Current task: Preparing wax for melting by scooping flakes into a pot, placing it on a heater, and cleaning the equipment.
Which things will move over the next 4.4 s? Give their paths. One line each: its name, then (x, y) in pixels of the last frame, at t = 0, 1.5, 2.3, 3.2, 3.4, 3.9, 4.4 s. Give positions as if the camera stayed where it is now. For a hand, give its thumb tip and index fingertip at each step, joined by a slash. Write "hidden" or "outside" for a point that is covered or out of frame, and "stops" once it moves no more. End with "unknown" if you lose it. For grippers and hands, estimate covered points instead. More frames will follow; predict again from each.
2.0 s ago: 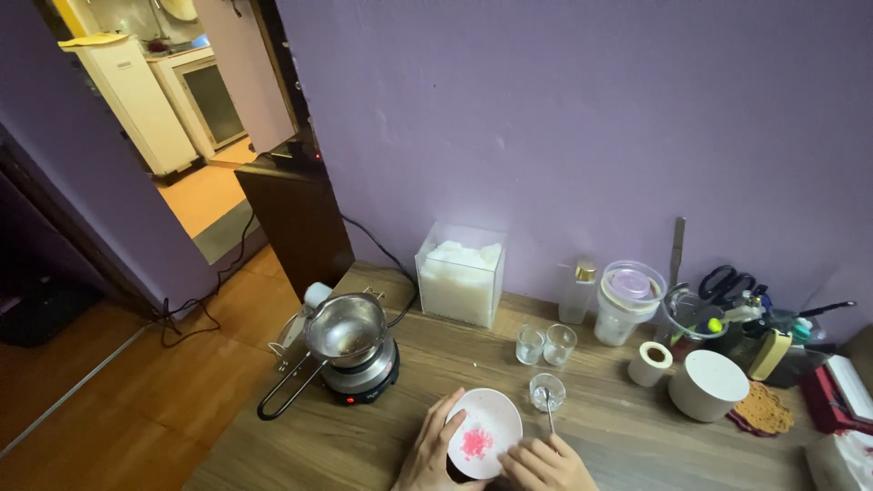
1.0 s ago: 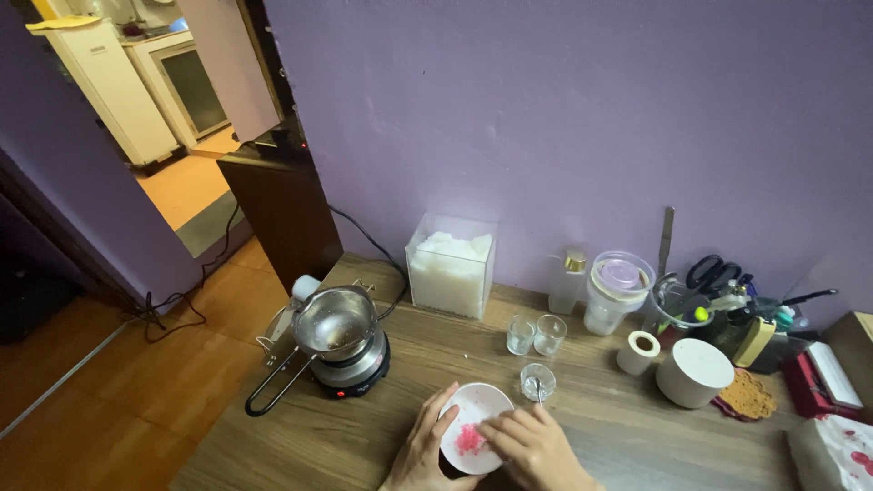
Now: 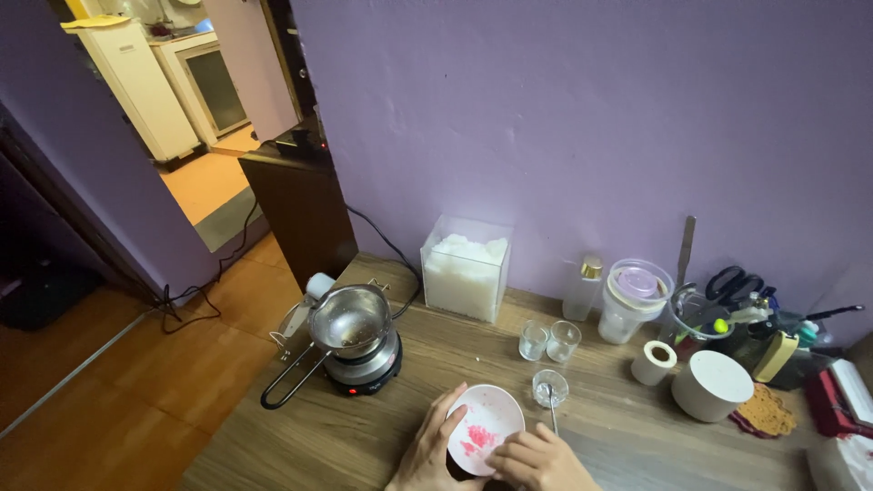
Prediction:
right hand: (491, 472)/(489, 459) (499, 466)/(498, 455) (495, 452)/(510, 455) (493, 450)/(504, 453) (496, 445)/(499, 432) (491, 446)/(488, 430) (497, 448)/(504, 454)

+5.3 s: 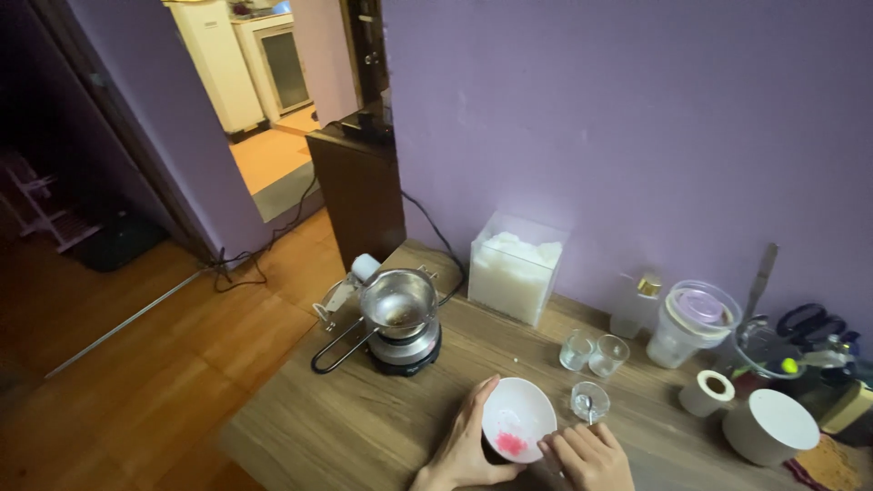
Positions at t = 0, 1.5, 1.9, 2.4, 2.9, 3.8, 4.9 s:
left hand: (523, 465)/(493, 380) (407, 329)/(405, 339) (423, 328)/(417, 299) (404, 383)/(369, 354) (414, 376)/(362, 348) (419, 372)/(361, 350) (414, 384)/(353, 354)
right hand: (542, 440)/(558, 449) (540, 430)/(556, 443) (541, 430)/(558, 445) (540, 430)/(551, 439) (531, 417)/(542, 428) (538, 424)/(544, 437) (540, 423)/(550, 437)

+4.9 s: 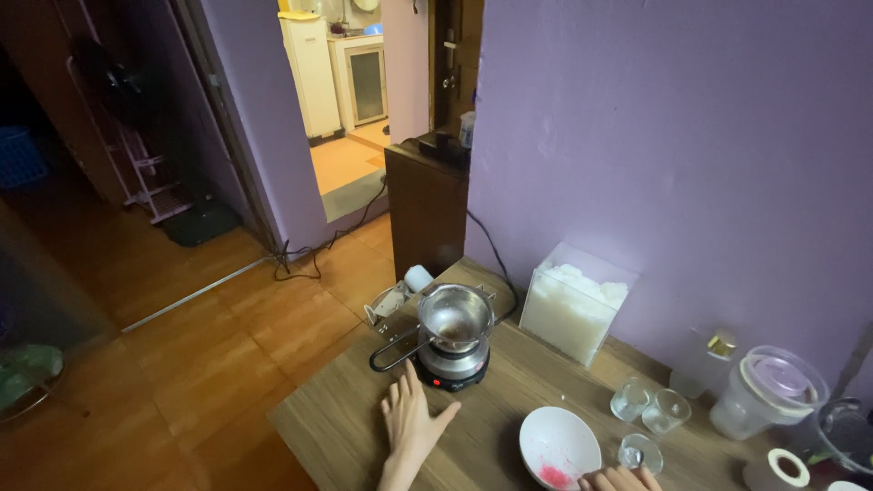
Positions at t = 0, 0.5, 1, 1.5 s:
left hand: (460, 404)/(405, 362) (492, 342)/(461, 338) (504, 338)/(460, 349) (462, 290)/(473, 289)

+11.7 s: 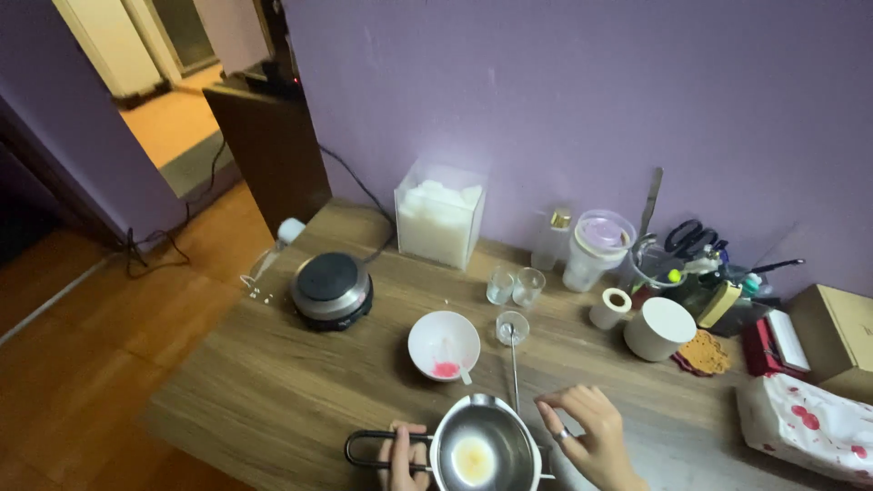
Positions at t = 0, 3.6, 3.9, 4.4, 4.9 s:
steel melting pot with black handle: (484, 449) (500, 435) (519, 441) (555, 471) (564, 483)
white tissue: hidden (567, 442) (562, 418) (583, 426) (573, 435)
left hand: (409, 438)/(400, 426) (421, 421)/(448, 435) (455, 425)/(456, 424) (502, 414)/(522, 432) (517, 419)/(531, 439)
right hand: (541, 407)/(539, 409) (573, 452)/(566, 430) (589, 473)/(561, 451) (554, 469)/(557, 463) (550, 473)/(558, 471)

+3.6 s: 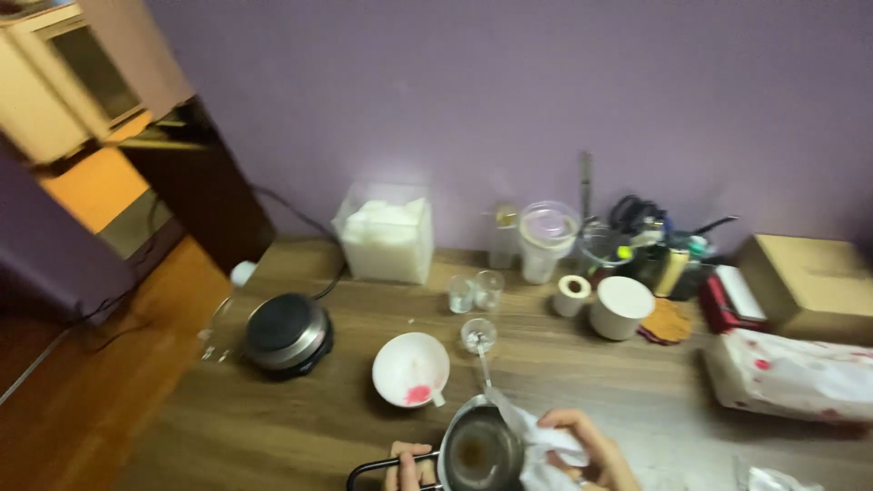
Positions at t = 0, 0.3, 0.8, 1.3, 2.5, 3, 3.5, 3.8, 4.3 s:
steel melting pot with black handle: (484, 449) (499, 455) (542, 475) (550, 487) (554, 468) (543, 450) (548, 462) (544, 454) (543, 452)
white tissue: (543, 447) (533, 425) (562, 423) (555, 433) (567, 461) (579, 473) (531, 463) (524, 454) (524, 441)
left hand: (402, 452)/(433, 460) (432, 452)/(433, 451) (481, 428)/(504, 441) (495, 431)/(513, 448) (496, 438)/(516, 452) (476, 428)/(499, 443) (479, 431)/(500, 446) (475, 427)/(496, 437) (475, 422)/(497, 434)
right hand: (549, 457)/(541, 435) (566, 478)/(538, 459) (541, 473)/(543, 466) (538, 477)/(547, 473) outside (588, 472)/(583, 469) (568, 473)/(536, 439) (548, 463)/(530, 424) (536, 451)/(519, 440)

